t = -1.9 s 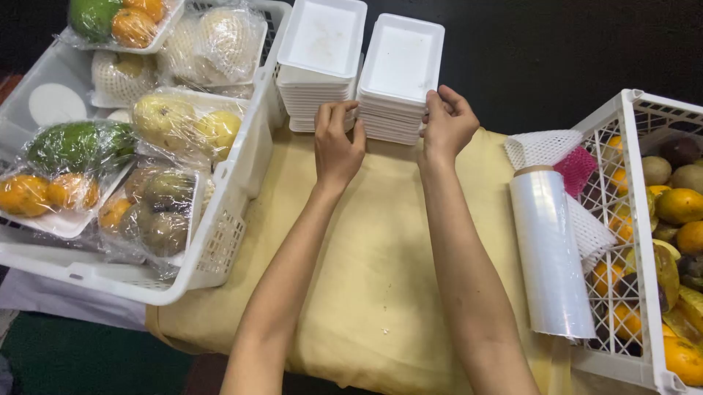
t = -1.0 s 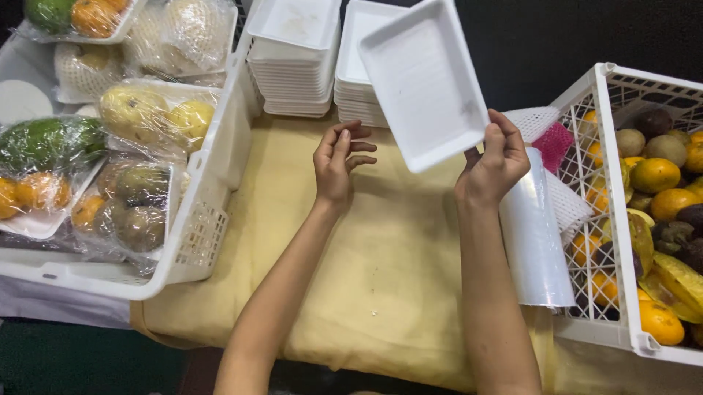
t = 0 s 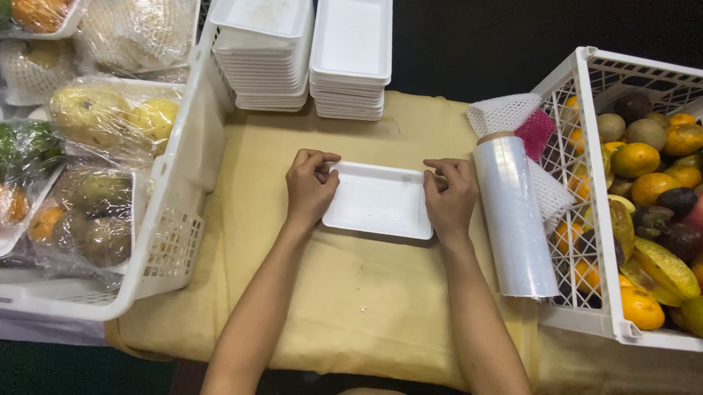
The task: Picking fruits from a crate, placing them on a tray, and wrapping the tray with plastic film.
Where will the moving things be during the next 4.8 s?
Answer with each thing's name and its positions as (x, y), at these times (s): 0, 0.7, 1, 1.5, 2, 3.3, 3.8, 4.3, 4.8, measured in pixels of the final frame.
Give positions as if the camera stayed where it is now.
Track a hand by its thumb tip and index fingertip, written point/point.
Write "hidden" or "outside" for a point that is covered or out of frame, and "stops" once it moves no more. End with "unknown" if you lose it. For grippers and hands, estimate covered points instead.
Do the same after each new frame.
roll of plastic film: (515, 215) (509, 216) (495, 217) (495, 218) (518, 134) (442, 55) (461, 53) (439, 54) (415, 57)
left hand: (333, 174)/(336, 159) (368, 173)/(375, 164) (454, 217)/(455, 188) (474, 219)/(477, 189) (495, 167)/(488, 117) (442, 94)/(427, 45) (444, 91)/(405, 16) (441, 95)/(405, 13) (442, 99)/(392, 19)
right hand: (430, 173)/(427, 162) (533, 203)/(533, 188) (509, 206)/(518, 186) (494, 208)/(512, 191) (556, 137)/(549, 106) (466, 143)/(471, 84) (504, 135)/(504, 61) (483, 130)/(473, 89) (448, 145)/(442, 128)

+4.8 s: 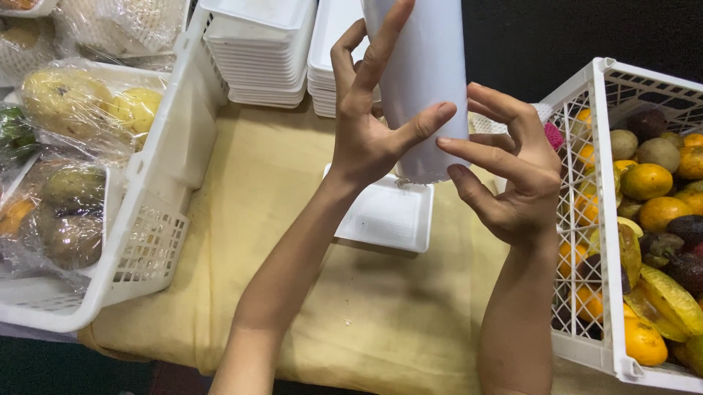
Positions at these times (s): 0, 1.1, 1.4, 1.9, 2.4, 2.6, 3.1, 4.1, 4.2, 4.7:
roll of plastic film: (421, 59) (487, 86) (521, 79) (643, 82) (623, 77) (613, 76) (599, 77) (599, 77) (604, 76) (632, 88)
left hand: (449, 109)/(397, 13) (474, 123)/(447, 29) (483, 132)/(491, 58) (511, 168)/(523, 142) (510, 164)/(514, 161) (507, 164)/(508, 160) (496, 162)/(491, 163) (498, 161)/(492, 164) (488, 152)/(483, 152) (451, 107)/(445, 112)
right hand: (452, 160)/(447, 141) (540, 125)/(458, 86) (550, 126)/(582, 50) (683, 121)/outside (645, 112)/outside (634, 109)/(700, 54) (622, 109)/(687, 51) (650, 108)/(682, 51) (656, 112)/(687, 55) (692, 126)/outside

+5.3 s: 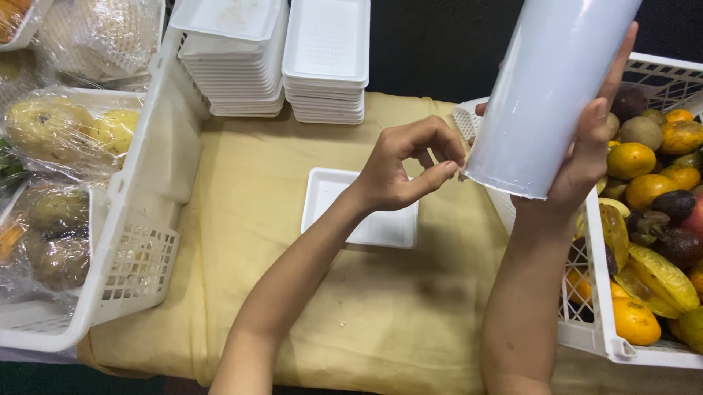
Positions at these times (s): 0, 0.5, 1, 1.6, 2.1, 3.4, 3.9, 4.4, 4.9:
roll of plastic film: (555, 68) (566, 64) (563, 64) (555, 67) (536, 70) (525, 68) (531, 68) (525, 68) (533, 63)
left hand: (456, 164)/(457, 163) (481, 165)/(485, 143) (479, 166)/(477, 154) (469, 163)/(470, 154) (450, 154)/(453, 157) (436, 160)/(442, 158) (457, 158)/(452, 160) (432, 158)/(446, 160) (449, 140)/(446, 140)
right hand: (600, 100)/(635, 34) (607, 91)/(641, 36) (602, 94)/(642, 35) (601, 95)/(636, 31) (572, 100)/(611, 29) (560, 98)/(596, 29) (564, 100)/(602, 29) (555, 100)/(595, 28) (577, 96)/(600, 29)

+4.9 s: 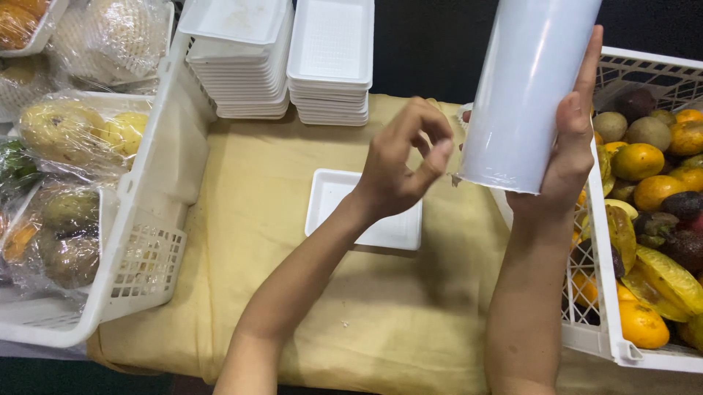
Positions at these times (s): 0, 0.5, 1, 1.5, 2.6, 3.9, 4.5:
roll of plastic film: (532, 64) (496, 68) (447, 68) (440, 67) (421, 61) stops
left hand: (448, 141)/(444, 142) (469, 148)/(440, 72) (435, 143)/(408, 74) (423, 138)/(400, 67) (406, 118)/(383, 63) (414, 119)/(385, 64) (412, 119)/(386, 65)
right hand: (574, 97)/(600, 29) (520, 108)/(553, 30) (499, 122)/(519, 48) (488, 135)/(494, 83) (455, 141)/(457, 153) (432, 164)/(445, 157) (442, 156)/(448, 165)

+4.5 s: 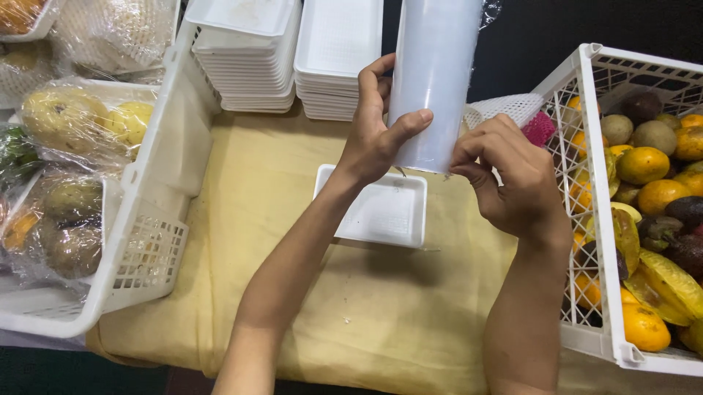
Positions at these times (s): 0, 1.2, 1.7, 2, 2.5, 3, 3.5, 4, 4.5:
roll of plastic film: (435, 57) (435, 54) (434, 55) (440, 57) (428, 53) (431, 53) (427, 51) (423, 50) (462, 65)
left hand: (424, 115)/(397, 59) (432, 120)/(394, 59) (428, 118)/(393, 59) (433, 120)/(401, 62) (428, 114)/(389, 62) (435, 115)/(393, 63) (435, 114)/(390, 61) (436, 111)/(390, 66) (452, 131)/(420, 71)
right hand: (453, 153)/(459, 163) (464, 165)/(452, 167) (437, 175)/(449, 171) (442, 182)/(453, 192) (431, 160)/(445, 169) (435, 180)/(440, 185) (430, 172)/(448, 180) (430, 183)/(415, 185) (534, 110)/(543, 53)

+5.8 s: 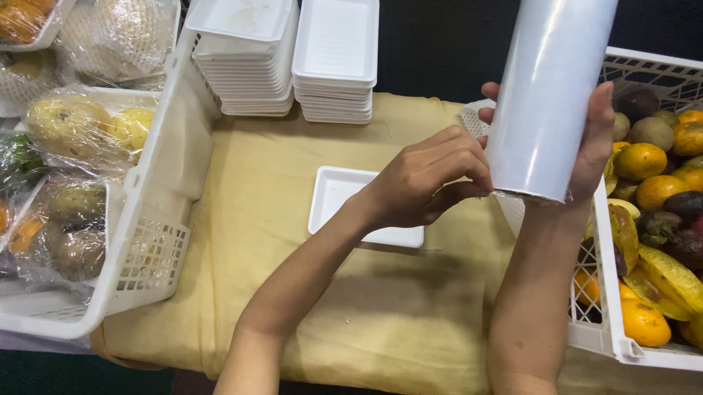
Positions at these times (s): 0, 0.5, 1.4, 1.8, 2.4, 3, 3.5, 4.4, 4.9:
roll of plastic film: (554, 72) (580, 82) (593, 83) (577, 76) (574, 73) (532, 90) (482, 108) (483, 205) (486, 223)
left hand: (486, 180)/(484, 186) (479, 194)/(472, 201) (502, 274)/(497, 279) (532, 275)/(530, 281) (504, 286)/(480, 267) (460, 132)/(465, 111) (445, 116)/(447, 91) (427, 180)/(438, 169) (407, 186)/(419, 186)
right hand: (609, 92)/(515, 68) (645, 97)/(531, 74) (610, 95)/(576, 66) (610, 101)/(579, 76) (589, 97)/(581, 68) (532, 112)/(566, 55) (506, 105)/(518, 46) (485, 192)/(506, 171) (492, 212)/(514, 192)

